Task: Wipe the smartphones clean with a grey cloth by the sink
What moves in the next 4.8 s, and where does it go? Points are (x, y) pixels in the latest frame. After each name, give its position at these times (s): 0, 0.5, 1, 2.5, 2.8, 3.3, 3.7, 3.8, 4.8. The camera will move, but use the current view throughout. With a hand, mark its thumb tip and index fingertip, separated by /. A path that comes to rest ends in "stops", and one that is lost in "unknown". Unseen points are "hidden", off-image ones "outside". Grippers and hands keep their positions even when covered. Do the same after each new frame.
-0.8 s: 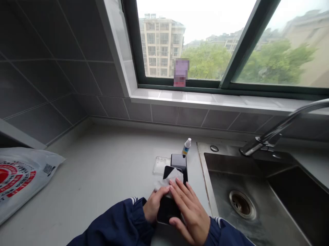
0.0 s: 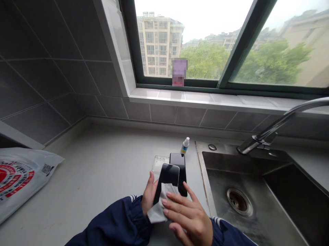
lilac smartphone: (167, 187) (171, 204) (171, 201) (172, 180) (167, 176) (170, 184) (172, 189) (172, 189) (170, 185)
grey cloth: (162, 204) (176, 174) (176, 177) (172, 216) (171, 225) (194, 173) (192, 194) stops
left hand: (154, 170)/(176, 177) (168, 182)/(186, 192) (168, 181)/(183, 184) (160, 178)/(174, 171) (156, 173)/(178, 180) (162, 174)/(182, 182) stops
right hand: (172, 225)/(163, 212) (183, 199)/(181, 178) (177, 230)/(171, 189) (177, 199)/(170, 197) (174, 215)/(175, 214) (209, 177)/(201, 169) (192, 188)/(187, 181) (192, 186)/(187, 180) (191, 191)/(192, 194)

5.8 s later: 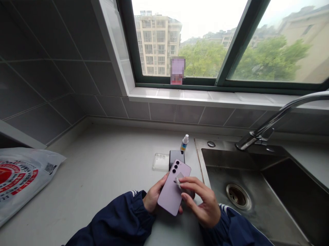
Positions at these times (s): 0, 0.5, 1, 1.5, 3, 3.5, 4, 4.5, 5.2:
lilac smartphone: (174, 187) (174, 189) (175, 190) (174, 193) (169, 180) (173, 192) (171, 183) (172, 188) (174, 195)
grey cloth: (180, 181) (185, 167) (182, 168) (185, 167) (166, 194) (181, 168) (162, 196) (182, 171) (182, 169)
left hand: (167, 175)/(182, 175) (167, 174)/(186, 181) (170, 177)/(184, 179) (170, 177)/(184, 176) (158, 168)/(171, 165) (166, 175)/(178, 170) (155, 168)/(175, 168) (159, 170)/(177, 168) (166, 177)/(183, 173)
right hand: (185, 195)/(181, 188) (189, 186)/(186, 169) (181, 194)/(180, 172) (185, 187)/(186, 167) (173, 215)/(162, 205) (180, 197)/(181, 172) (168, 227)/(160, 204) (182, 195)/(178, 176) (180, 195)/(179, 173)

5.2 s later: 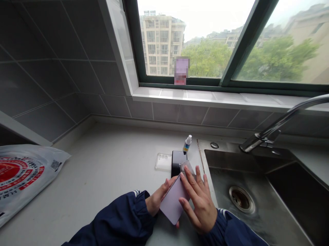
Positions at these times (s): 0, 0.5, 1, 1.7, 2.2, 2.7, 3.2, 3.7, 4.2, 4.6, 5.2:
lilac smartphone: (177, 195) (176, 189) (177, 190) (178, 191) (178, 191) (177, 190) (177, 190) (176, 190) (178, 197) (177, 191) (174, 187)
grey cloth: (185, 169) (172, 180) (176, 177) (184, 183) (183, 186) (181, 192) (178, 194) (181, 180) (183, 177) (180, 184) (172, 195)
left hand: (169, 177)/(186, 174) (165, 172)/(185, 177) (169, 176)/(183, 177) (175, 184)/(183, 172) (175, 185)/(184, 174) (172, 179)/(182, 172) (171, 179)/(181, 170) (168, 175)/(183, 176) (169, 179)/(182, 172) (166, 174)/(184, 175) (161, 170)/(182, 172)
right hand: (183, 196)/(182, 174) (174, 214)/(172, 185) (178, 207)/(175, 183) (192, 189)/(189, 179) (192, 189)/(189, 188) (183, 207)/(183, 210) (184, 203)/(178, 198) (177, 205)/(176, 181) (178, 202)/(180, 177) (171, 220)/(170, 187) (167, 237)/(164, 196)

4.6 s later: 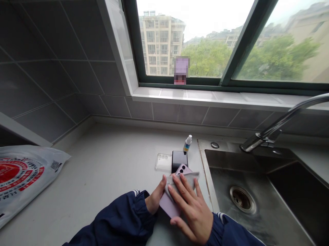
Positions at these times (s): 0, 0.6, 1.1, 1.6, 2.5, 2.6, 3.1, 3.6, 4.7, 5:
lilac smartphone: (177, 192) (174, 188) (177, 198) (178, 201) (176, 198) (176, 199) (176, 200) (176, 199) (176, 197) (177, 196)
grey cloth: (180, 184) (172, 195) (180, 178) (182, 179) (180, 182) (180, 182) (182, 177) (181, 178) (183, 175) (181, 179)
left hand: (166, 174)/(184, 176) (161, 170)/(182, 172) (168, 180)/(181, 173) (172, 185)/(183, 174) (167, 180)/(184, 176) (167, 180)/(185, 176) (169, 180)/(184, 173) (170, 180)/(184, 173) (169, 177)/(186, 175) (169, 177)/(186, 174)
right hand: (171, 221)/(170, 188) (167, 239)/(164, 197) (178, 203)/(179, 177) (180, 201)/(181, 176) (176, 208)/(174, 182) (175, 208)/(174, 182) (182, 196)/(182, 175) (181, 197)/(181, 175) (184, 193)/(184, 171) unknown

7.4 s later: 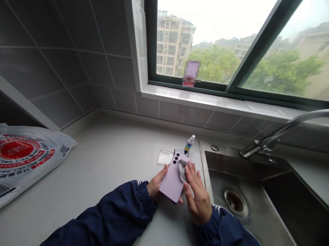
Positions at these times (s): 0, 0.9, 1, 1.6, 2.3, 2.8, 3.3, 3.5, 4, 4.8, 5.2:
lilac smartphone: (175, 177) (175, 179) (175, 181) (174, 175) (171, 171) (174, 174) (173, 171) (172, 173) (170, 171) (172, 175) (172, 176)
grey cloth: (183, 172) (178, 178) (182, 174) (173, 183) (172, 188) (175, 180) (182, 184) (182, 186) (184, 183) (179, 189) (185, 189)
left hand: (167, 164)/(184, 167) (170, 166)/(181, 169) (170, 167)/(183, 170) (164, 162)/(182, 164) (163, 162)/(180, 166) (166, 166)/(178, 164) (166, 166)/(177, 162) (168, 172)/(176, 164) (164, 172)/(176, 162) (168, 181)/(178, 166) (169, 180)/(173, 166)
right hand: (187, 185)/(187, 168) (184, 199)/(183, 175) (188, 194)/(187, 171) (168, 211)/(165, 186) (177, 196)/(169, 185) (172, 198)/(174, 176) (183, 192)/(179, 188) (183, 194)/(181, 190) (185, 190)/(182, 185) (181, 201)/(179, 192) (186, 197)/(181, 187)

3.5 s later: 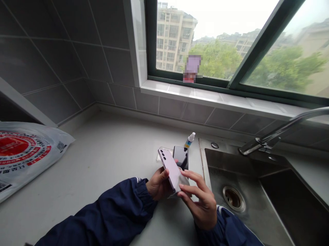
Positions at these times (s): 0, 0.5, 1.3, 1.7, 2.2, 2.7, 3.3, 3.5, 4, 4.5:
lilac smartphone: (172, 170) (170, 169) (172, 172) (171, 173) (174, 168) (166, 175) (166, 177) (165, 177) (166, 178) (161, 166)
grey cloth: (181, 183) (183, 181) (179, 186) (184, 187) (189, 184) (181, 196) (184, 194) (182, 194) (186, 200) (188, 183)
left hand: (168, 169)/(176, 161) (163, 169)/(176, 159) (168, 178)/(177, 163) (169, 177)/(173, 163) (158, 161)/(171, 154) (176, 191)/(173, 163) (182, 201)/(177, 167) (181, 204)/(175, 168) (180, 205)/(175, 167) (150, 157)/(169, 154)
right hand: (182, 191)/(180, 188) (185, 188)/(182, 183) (180, 198)/(178, 190) (186, 195)/(180, 185) (189, 176)/(185, 176) (182, 182)/(178, 182) (185, 180)/(180, 180) (183, 180)/(179, 179) (185, 180)/(176, 181) (195, 172)/(189, 172)

